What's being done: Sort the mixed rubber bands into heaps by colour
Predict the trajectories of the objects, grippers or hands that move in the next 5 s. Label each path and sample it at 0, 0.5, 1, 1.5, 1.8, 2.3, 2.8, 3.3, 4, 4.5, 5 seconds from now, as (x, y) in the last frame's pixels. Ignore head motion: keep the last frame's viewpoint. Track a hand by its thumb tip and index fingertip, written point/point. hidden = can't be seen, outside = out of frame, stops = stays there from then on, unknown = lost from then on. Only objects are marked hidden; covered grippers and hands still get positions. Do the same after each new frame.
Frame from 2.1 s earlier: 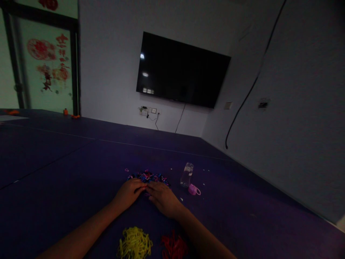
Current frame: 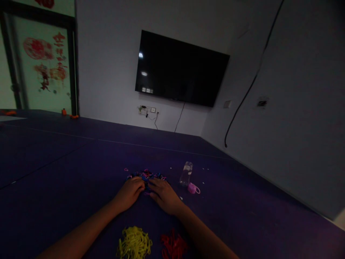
red rubber band: hidden hidden hidden hidden hidden hidden hidden (144, 187) (171, 237) hidden hidden
left hand: (142, 188)/(144, 193) (145, 190)/(147, 194) (143, 189)/(146, 192) (145, 192)/(147, 196) (143, 189)/(145, 194) (143, 190)/(145, 195) (142, 184)/(143, 188) (144, 187)/(146, 190) (168, 239)/(175, 242) (159, 233)/(159, 245) (152, 188)/(154, 197)
right hand: (150, 196)/(146, 187) (150, 197)/(145, 189) (151, 194)/(146, 189) (151, 195)/(146, 191) (151, 194)/(145, 190) (151, 195)/(146, 189) (159, 182)/(155, 180) (155, 189)/(155, 192) (173, 170)/(169, 181) (165, 178)/(163, 188) (160, 179)/(159, 188)

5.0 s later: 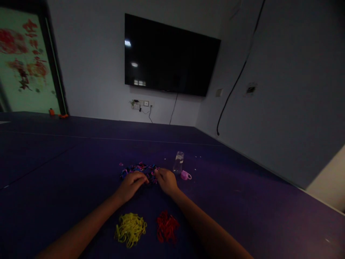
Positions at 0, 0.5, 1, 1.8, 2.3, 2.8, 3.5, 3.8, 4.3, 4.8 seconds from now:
left hand: (147, 179)/(149, 187) (147, 184)/(152, 186) (146, 184)/(153, 184) (147, 186)/(155, 183) (145, 182)/(149, 182) (146, 184)/(153, 181) (143, 179)/(149, 181) (143, 177)/(149, 177) (144, 179)/(146, 182) (146, 182)/(150, 184)
right hand: (155, 170)/(155, 178) (158, 168)/(157, 177) (154, 173)/(151, 177) (159, 178)/(151, 175) (156, 178)/(151, 175) (164, 174)/(156, 172) (162, 175)/(154, 175) (158, 176)/(152, 174) (156, 174)/(153, 175) (150, 179)/(147, 180)

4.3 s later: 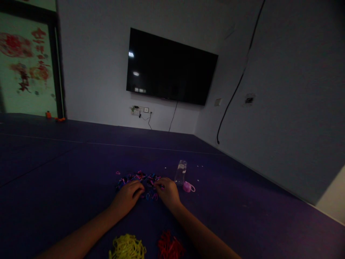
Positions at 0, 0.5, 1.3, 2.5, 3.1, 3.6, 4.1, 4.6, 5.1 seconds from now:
left hand: (142, 191)/(144, 194) (144, 194)/(148, 197) (142, 190)/(146, 193) (140, 187)/(142, 192) (140, 188)/(143, 182) (140, 188)/(144, 186) (140, 189)/(144, 188) stops
right hand: (155, 185)/(152, 186) (149, 191)/(145, 192) (151, 190)/(146, 189) (153, 186)/(149, 189) (151, 189)/(146, 187) (152, 189)/(147, 186) (150, 191)/(144, 187) (150, 192)/(146, 191) (152, 190)/(148, 195)

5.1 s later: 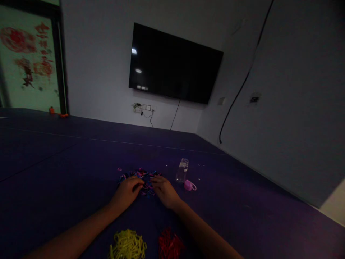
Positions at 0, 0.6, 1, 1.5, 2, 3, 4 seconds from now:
small bunch of red rubber bands: hidden hidden (160, 190) (170, 215) hidden hidden hidden
red rubber band: hidden hidden hidden (146, 187) (146, 188) (169, 234) hidden
left hand: (140, 186)/(145, 186) (141, 185)/(145, 186) (141, 186)/(145, 188) (143, 189)/(148, 189) (144, 190)/(149, 191) (168, 228)/(170, 233) (144, 188)/(150, 180)
right hand: (153, 187)/(148, 192) (154, 186)/(149, 187) (161, 182)/(157, 189) (157, 200)/(164, 219) (168, 224)/(158, 221) (159, 180)/(152, 189) (153, 182)/(149, 179)

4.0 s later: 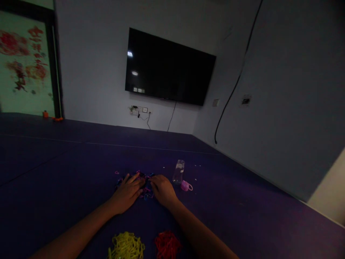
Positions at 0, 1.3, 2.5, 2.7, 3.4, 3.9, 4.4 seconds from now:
left hand: (142, 190)/(148, 183) (134, 184)/(136, 180) (131, 181)/(135, 179) (132, 185)/(138, 182) (132, 183)/(136, 186) (131, 184)/(138, 185) (132, 184)/(136, 188)
right hand: (151, 184)/(147, 181) (153, 186)/(147, 187) (152, 185)/(148, 188) stops

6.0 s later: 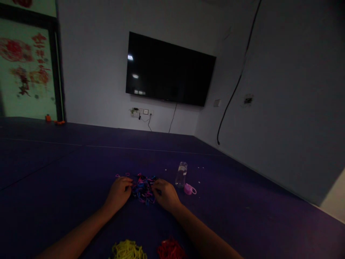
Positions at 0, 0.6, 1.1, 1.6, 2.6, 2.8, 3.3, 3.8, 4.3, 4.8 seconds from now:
left hand: (128, 187)/(135, 188) (129, 187)/(137, 188) (128, 188)/(137, 188) (128, 188)/(138, 188) (129, 189)/(138, 187) (131, 190)/(139, 190) (132, 188)/(141, 188) (134, 185)/(142, 182) (137, 194)/(152, 188) (139, 193)/(151, 185)

